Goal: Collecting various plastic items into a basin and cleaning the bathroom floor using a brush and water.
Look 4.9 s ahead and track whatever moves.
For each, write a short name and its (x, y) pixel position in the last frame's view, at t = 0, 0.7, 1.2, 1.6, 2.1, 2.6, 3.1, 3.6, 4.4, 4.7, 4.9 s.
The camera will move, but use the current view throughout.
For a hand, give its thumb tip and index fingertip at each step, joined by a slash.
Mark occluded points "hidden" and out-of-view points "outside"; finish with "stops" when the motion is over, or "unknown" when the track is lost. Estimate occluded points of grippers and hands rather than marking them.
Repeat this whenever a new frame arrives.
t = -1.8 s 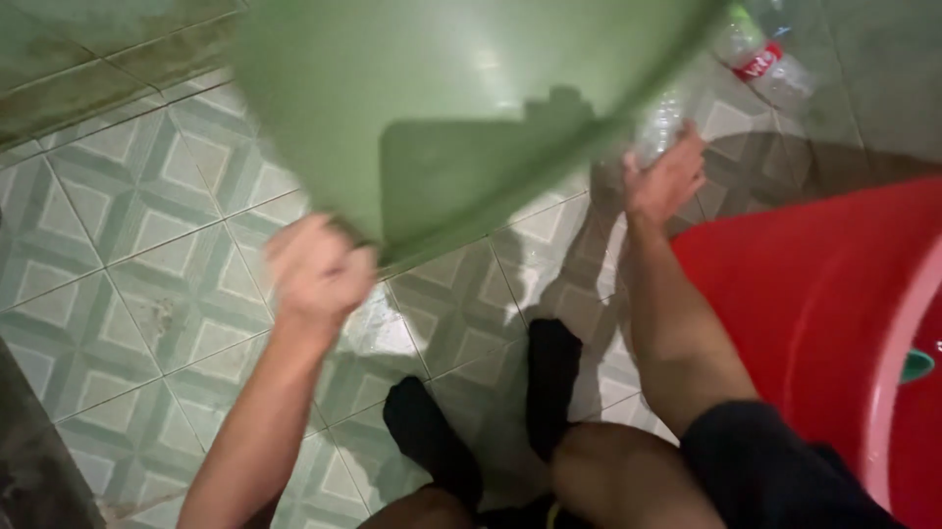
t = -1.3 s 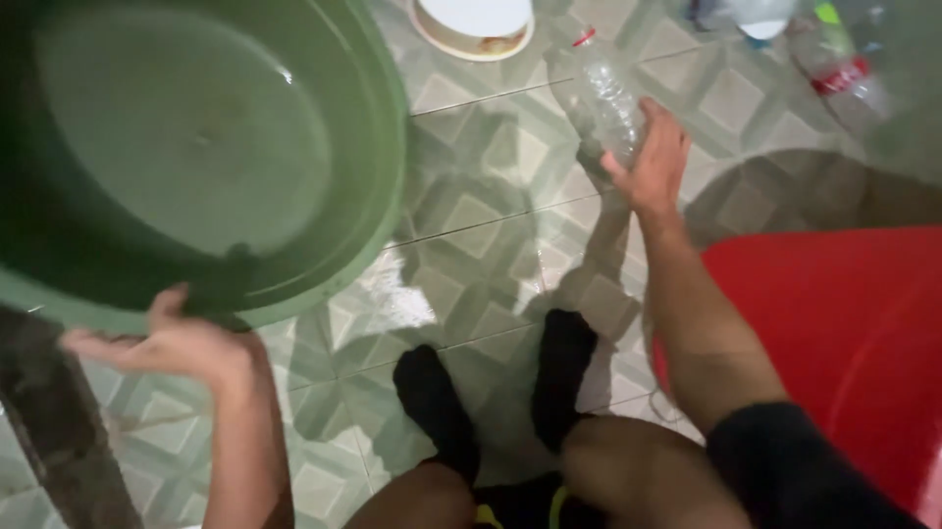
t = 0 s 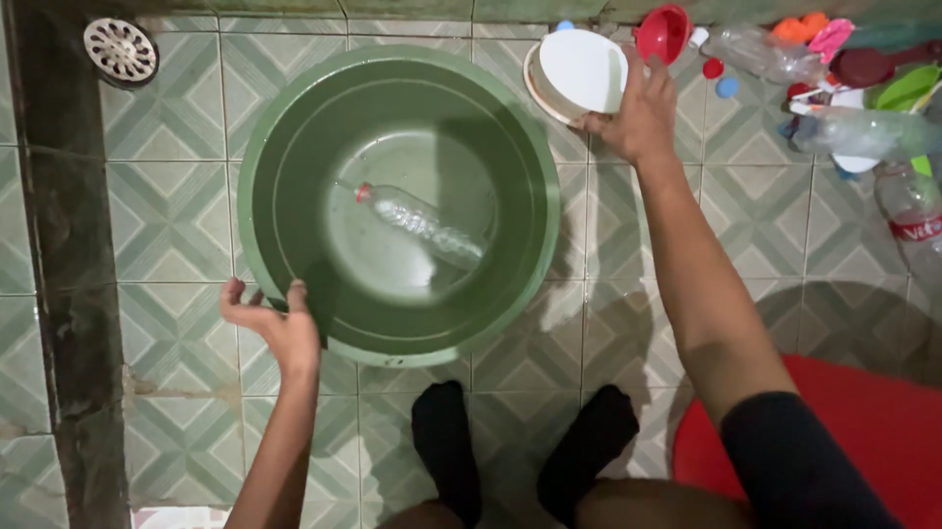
white oval bowl: (577, 76) (575, 111) (574, 90) (646, 57) (398, 176) (369, 233) (353, 235) (360, 230) (340, 231) stops
lime green round lid: hidden hidden hidden (584, 93) (584, 93) (588, 96) (568, 95) (586, 78) (392, 216) (383, 247) (382, 248)
left hand: (298, 285)/(231, 280) (288, 271)/(234, 260) (297, 262)/(225, 256) (324, 257)/(266, 229) (428, 211)/(337, 175) (328, 254)/(311, 214) (338, 260)/(297, 214) (364, 248)/(328, 200) (363, 222)/(351, 201) (347, 249)/(334, 227) (352, 248)/(329, 221)
right hand: (589, 123)/(631, 49) (581, 125)/(620, 84) (576, 129)/(605, 65) (645, 62)/outside (451, 187)/(440, 170) (602, 85)/(604, 57) (596, 78)/(592, 58) (600, 70)/(592, 72) (512, 109)/(516, 80) (666, 55)/(679, 22) (651, 64)/(666, 42)

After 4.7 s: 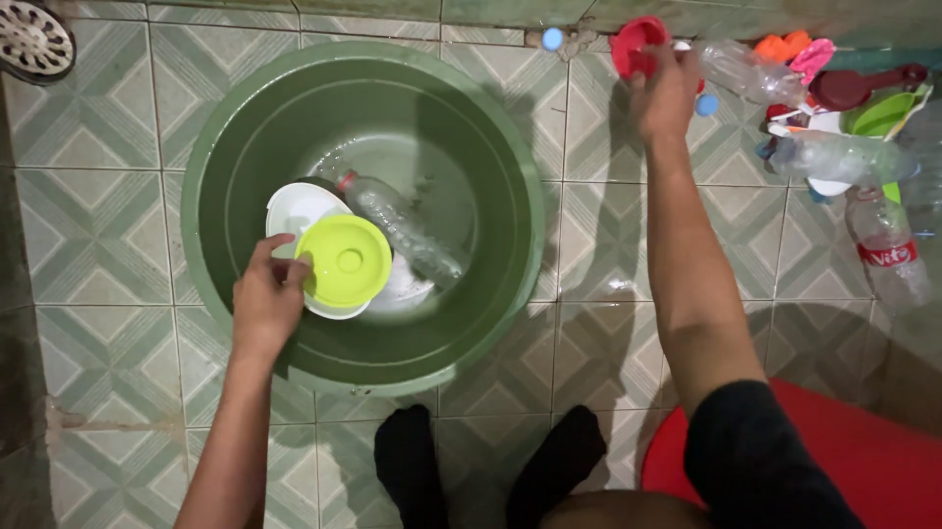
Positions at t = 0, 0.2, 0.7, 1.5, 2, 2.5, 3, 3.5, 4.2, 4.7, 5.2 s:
green plastic basin: (362, 216) (362, 216) (362, 216) (362, 216) (362, 216) (362, 216) (362, 216) (362, 216) (362, 216) (362, 216) (468, 179)
lime green round lid: (344, 260) (342, 262) (328, 247) stops
red funnel: (640, 47) (635, 45) (423, 183) (362, 215) (381, 236) (376, 199) (355, 130) (556, 162) stops
small clear bottle with blue cap: (553, 41) (553, 41) (553, 41) (532, 33) (531, 29) (532, 39) (542, 68) (426, 229) (521, 200) (599, 177) (599, 177)
bluish clear bottle: (845, 159) (845, 159) (845, 159) (845, 159) (845, 159) (845, 159) (845, 159) (845, 159) (845, 159) (860, 151) (888, 156)
left hand: (303, 263)/(289, 239) (308, 263)/(284, 233) (431, 231)/(394, 149) (388, 256)/(357, 191) (406, 274)/(377, 210) (402, 238)/(366, 175) (380, 157)/(330, 95) (446, 220)/(438, 179) (352, 185)/(348, 141) unknown
right hand: (640, 76)/(653, 44) (625, 84)/(640, 63) (451, 185)/(448, 166) (524, 46)/(543, 26) (529, 42)/(543, 25) (523, 52)/(537, 29) (536, 73)/(549, 50) (441, 247)/(435, 207) (633, 154)/(651, 130) (747, 151)/(805, 135) (769, 148)/(827, 134)

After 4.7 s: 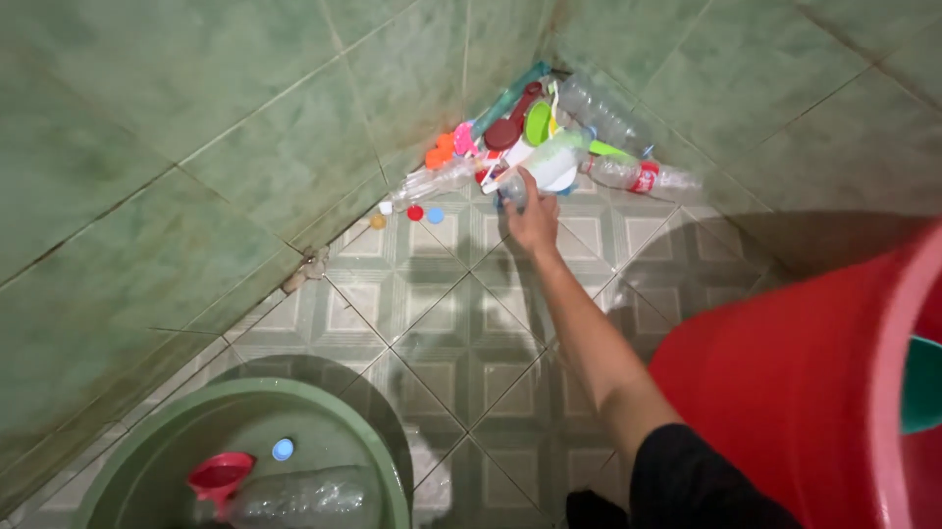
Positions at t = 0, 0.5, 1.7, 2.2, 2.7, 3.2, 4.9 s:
green plastic basin: (243, 492) (317, 422) (292, 460) (332, 460) (313, 464) (292, 455) hidden
bluish clear bottle: (542, 168) (559, 149) (354, 393) (374, 391) stops
right hand: (507, 202)/(525, 166) (516, 189)/(535, 154) (400, 432)/(368, 429) (434, 436)/(416, 434) (431, 463)/(422, 470) (407, 466)/(397, 475) (756, 341)/(705, 304)

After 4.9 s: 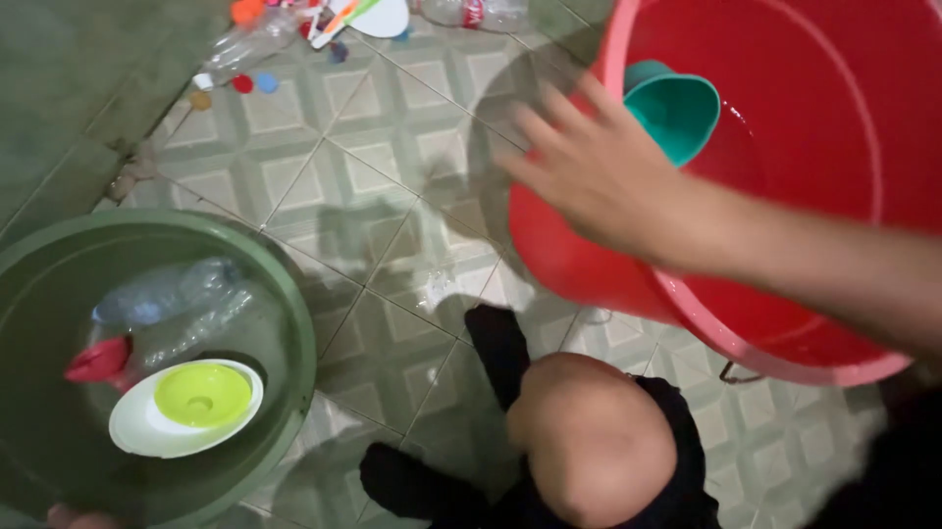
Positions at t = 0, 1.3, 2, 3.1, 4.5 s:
clear bottle with red label: (474, 12) (474, 12) outside (243, 220) (202, 289)
right hand: (559, 182)/(495, 154) (683, 361)/(656, 330) outside outside outside

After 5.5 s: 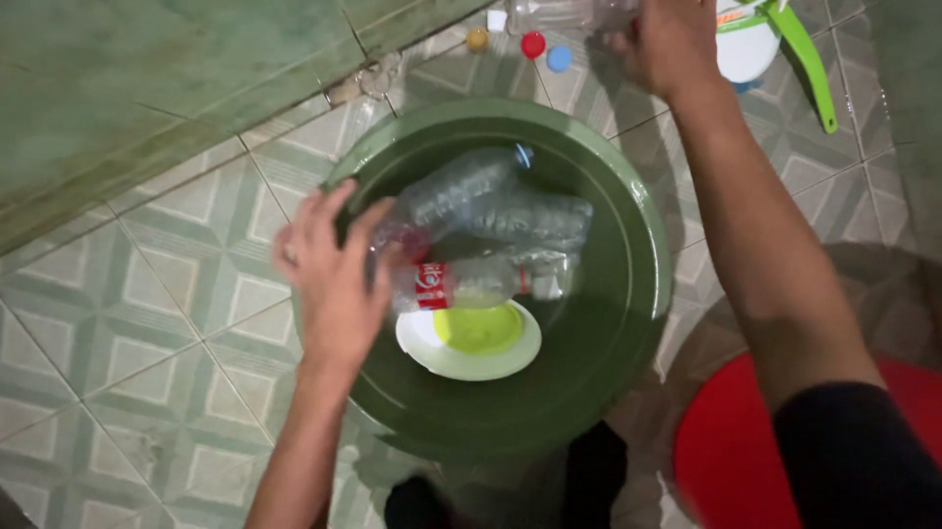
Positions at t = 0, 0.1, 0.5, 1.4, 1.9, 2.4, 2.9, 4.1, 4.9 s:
clear uncapped bottle: (574, 18) (570, 18) (649, 28) (472, 306) (475, 305) (500, 306) stops
bunch of orange and green toothbrushes: (739, 15) (739, 15) (722, 23) (684, 43) (687, 59) (517, 170) (523, 245) stops
green plastic ladle: (802, 56) (802, 56) (802, 56) (802, 56) (802, 56) (802, 56) (802, 56) (495, 198) (495, 242)
left hand: (395, 257)/(386, 205) (365, 257)/(353, 213) (336, 266)/(321, 230) (436, 328)/(435, 291) (433, 312)/(434, 282) (434, 308)/(433, 268) (516, 272)/(526, 216) (488, 246)/(469, 182) (484, 246)/(484, 200)

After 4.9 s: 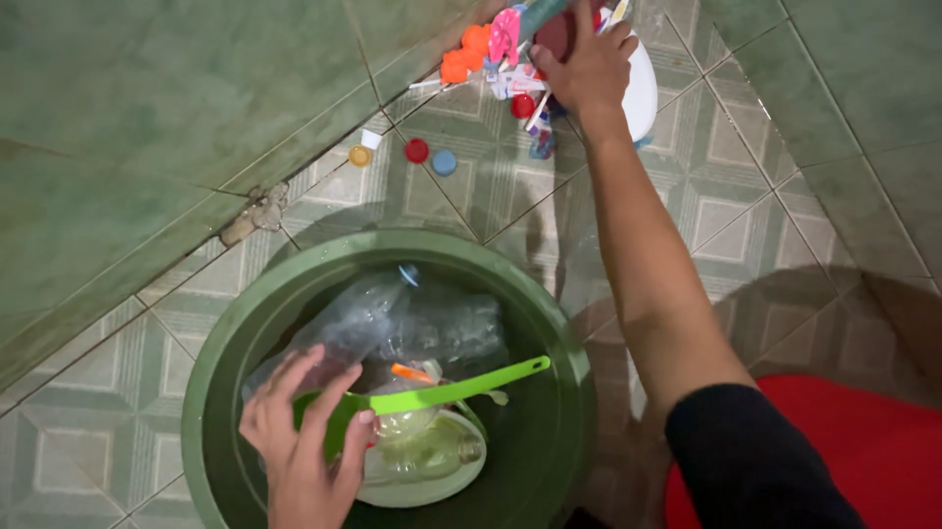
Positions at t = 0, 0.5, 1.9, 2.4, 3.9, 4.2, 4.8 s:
green plastic ladle: (380, 406) (360, 403) stops
maroon scoop bunched with toothbrushes: (562, 32) (583, 41) (344, 418) (413, 456) stops
white oval plate: (636, 91) (636, 91) (636, 91) (597, 82) (376, 383) (400, 387) (400, 387)
red bottle cap: hidden (576, 21) (576, 21) (576, 21) (331, 392) (337, 398) hidden
small blue and red wrapper: (540, 144) (540, 144) (540, 144) (540, 144) (540, 144) (540, 144) (596, 132)
left hand: (367, 414)/(353, 371) (358, 409)/(346, 367) (299, 468)/(247, 407) (343, 436)/(327, 385) (335, 448)/(302, 391) (332, 426)/(308, 372) (432, 151)/(438, 111)
right hand: (534, 54)/(573, 2) (565, 68)/(583, 32) (429, 445)/(375, 433) (639, 119)/(656, 112) (438, 307)/(443, 303) (548, 170)/(545, 123) (605, 135)/(609, 117)

